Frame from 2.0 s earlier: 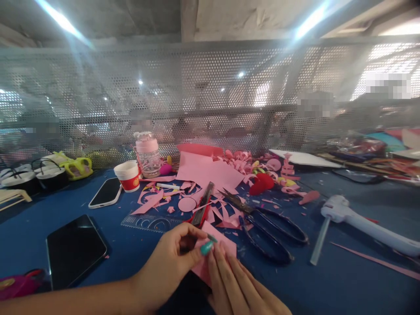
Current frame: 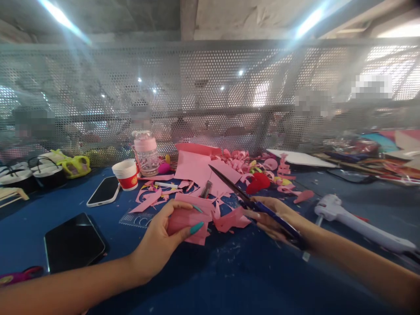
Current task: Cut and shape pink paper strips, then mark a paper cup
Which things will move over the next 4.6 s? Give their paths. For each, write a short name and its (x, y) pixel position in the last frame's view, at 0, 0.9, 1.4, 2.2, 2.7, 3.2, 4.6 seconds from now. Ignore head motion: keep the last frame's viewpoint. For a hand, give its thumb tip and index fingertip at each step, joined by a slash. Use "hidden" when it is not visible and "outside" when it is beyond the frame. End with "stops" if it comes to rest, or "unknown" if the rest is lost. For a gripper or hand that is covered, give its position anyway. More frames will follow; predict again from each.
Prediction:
small lined pink paper square: (192, 220) (191, 225) (193, 228) stops
large blue-handled scissors: (257, 207) (262, 230) (263, 232) (263, 233) (264, 234) stops
left hand: (195, 224)/(191, 208) (194, 226)/(189, 213) (196, 231)/(192, 216) stops
right hand: (245, 210)/(246, 212) (253, 234)/(250, 239) (254, 238)/(251, 239) (256, 245)/(259, 242) (251, 242)/(263, 240) (251, 243)/(262, 242) (251, 250)/(263, 244)

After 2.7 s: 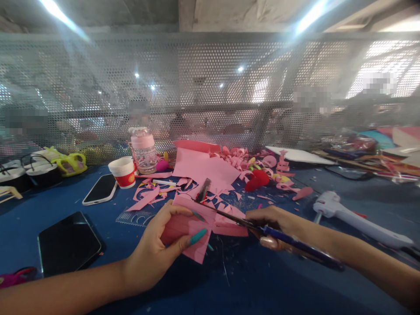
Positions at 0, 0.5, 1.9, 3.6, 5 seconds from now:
small lined pink paper square: (192, 228) (192, 229) (192, 229) (195, 235) (196, 238)
large blue-handled scissors: (264, 232) (265, 233) (264, 235) (267, 239) (270, 239)
left hand: (194, 231)/(191, 216) (193, 232)/(191, 216) (193, 232)/(191, 217) (195, 239)/(194, 222) (196, 241)/(196, 222)
right hand: (252, 240)/(263, 238) (251, 242)/(262, 240) (251, 248)/(262, 241) (258, 256)/(263, 249) (250, 246)/(260, 249)

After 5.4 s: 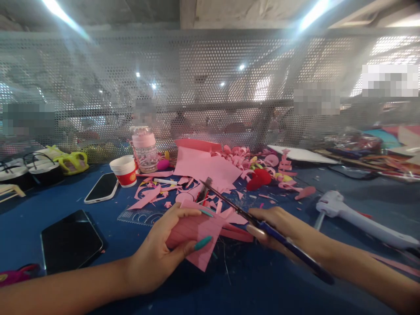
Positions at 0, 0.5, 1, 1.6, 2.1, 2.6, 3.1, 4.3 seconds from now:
small lined pink paper square: (198, 236) (198, 230) (194, 218) (196, 214) (196, 217) (194, 214) (197, 225) (203, 222)
large blue-handled scissors: (262, 227) (252, 215) (252, 216) (252, 217) (258, 208) (254, 210) (259, 210) (263, 205)
left hand: (198, 239)/(201, 214) (195, 235)/(198, 208) (198, 227)/(201, 208) (198, 223)/(198, 200) (199, 224)/(198, 197) (197, 218)/(192, 195) (196, 223)/(198, 213) (194, 235)/(213, 227)
right hand: (245, 230)/(258, 238) (243, 215)/(256, 223) (241, 218)/(258, 226) (240, 217)/(256, 225) (254, 210)/(254, 211) (253, 217)/(250, 212) (254, 212)/(253, 211) (251, 206)/(264, 211)

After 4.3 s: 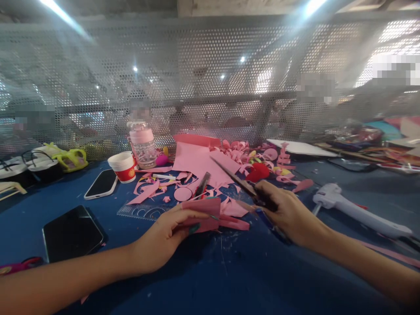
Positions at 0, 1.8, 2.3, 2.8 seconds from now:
small lined pink paper square: (199, 215) (202, 236) (201, 238) (202, 242)
large blue-handled scissors: (259, 198) (272, 223) (273, 224) hidden
left hand: (191, 227)/(210, 219) (203, 245)/(211, 231) (206, 250)/(214, 227) (205, 254)/(213, 226)
right hand: (247, 199)/(260, 203) (260, 226)/(261, 232) (259, 232)/(263, 238) unknown

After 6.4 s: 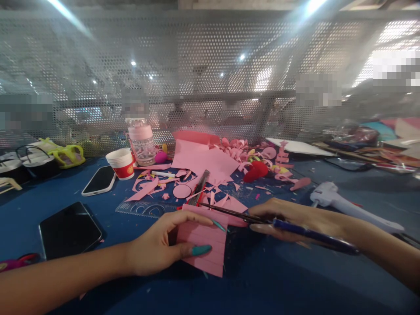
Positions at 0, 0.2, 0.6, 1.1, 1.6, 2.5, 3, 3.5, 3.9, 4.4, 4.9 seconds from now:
small lined pink paper square: (203, 240) (204, 243) (204, 243) (204, 242) (203, 238) (195, 218) (193, 213) (193, 211) (192, 205) (207, 246) (209, 251)
large blue-handled scissors: hidden hidden hidden (270, 228) (266, 220) (248, 196) (246, 200) (247, 200) (253, 194) (271, 208) (265, 232)
left hand: (205, 250)/(214, 226) (207, 255)/(216, 229) (206, 256)/(217, 228) (206, 252)/(215, 226) (205, 250)/(215, 223) (202, 224)/(193, 184) (199, 217)/(191, 183) (194, 217)/(200, 207) (193, 211)/(189, 197) (207, 238)/(193, 188) unknown

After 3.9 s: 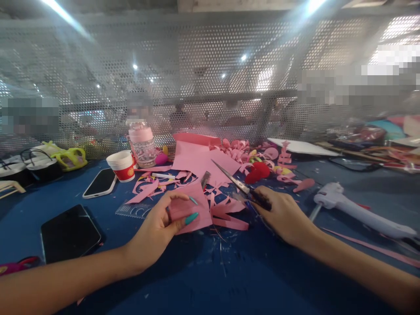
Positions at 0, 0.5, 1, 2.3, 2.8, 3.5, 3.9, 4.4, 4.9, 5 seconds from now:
small lined pink paper square: (190, 207) (205, 250) (207, 255) (206, 211) (201, 214) (198, 224) (181, 203) (169, 172) stops
large blue-handled scissors: (253, 196) (270, 211) (265, 236) (270, 229) (273, 212) (251, 220) (253, 205) (259, 227) (258, 238) (258, 239)
left hand: (191, 214)/(187, 199) (205, 242)/(192, 190) unknown
right hand: (248, 199)/(255, 204) (236, 226)/(250, 218) (232, 255)/(234, 234) (235, 233)/(239, 221) (239, 215)/(255, 217) (219, 232)/(235, 219) (228, 196)/(231, 207) (223, 218)/(236, 235) (220, 224)/(220, 242) (218, 228)/(226, 248)

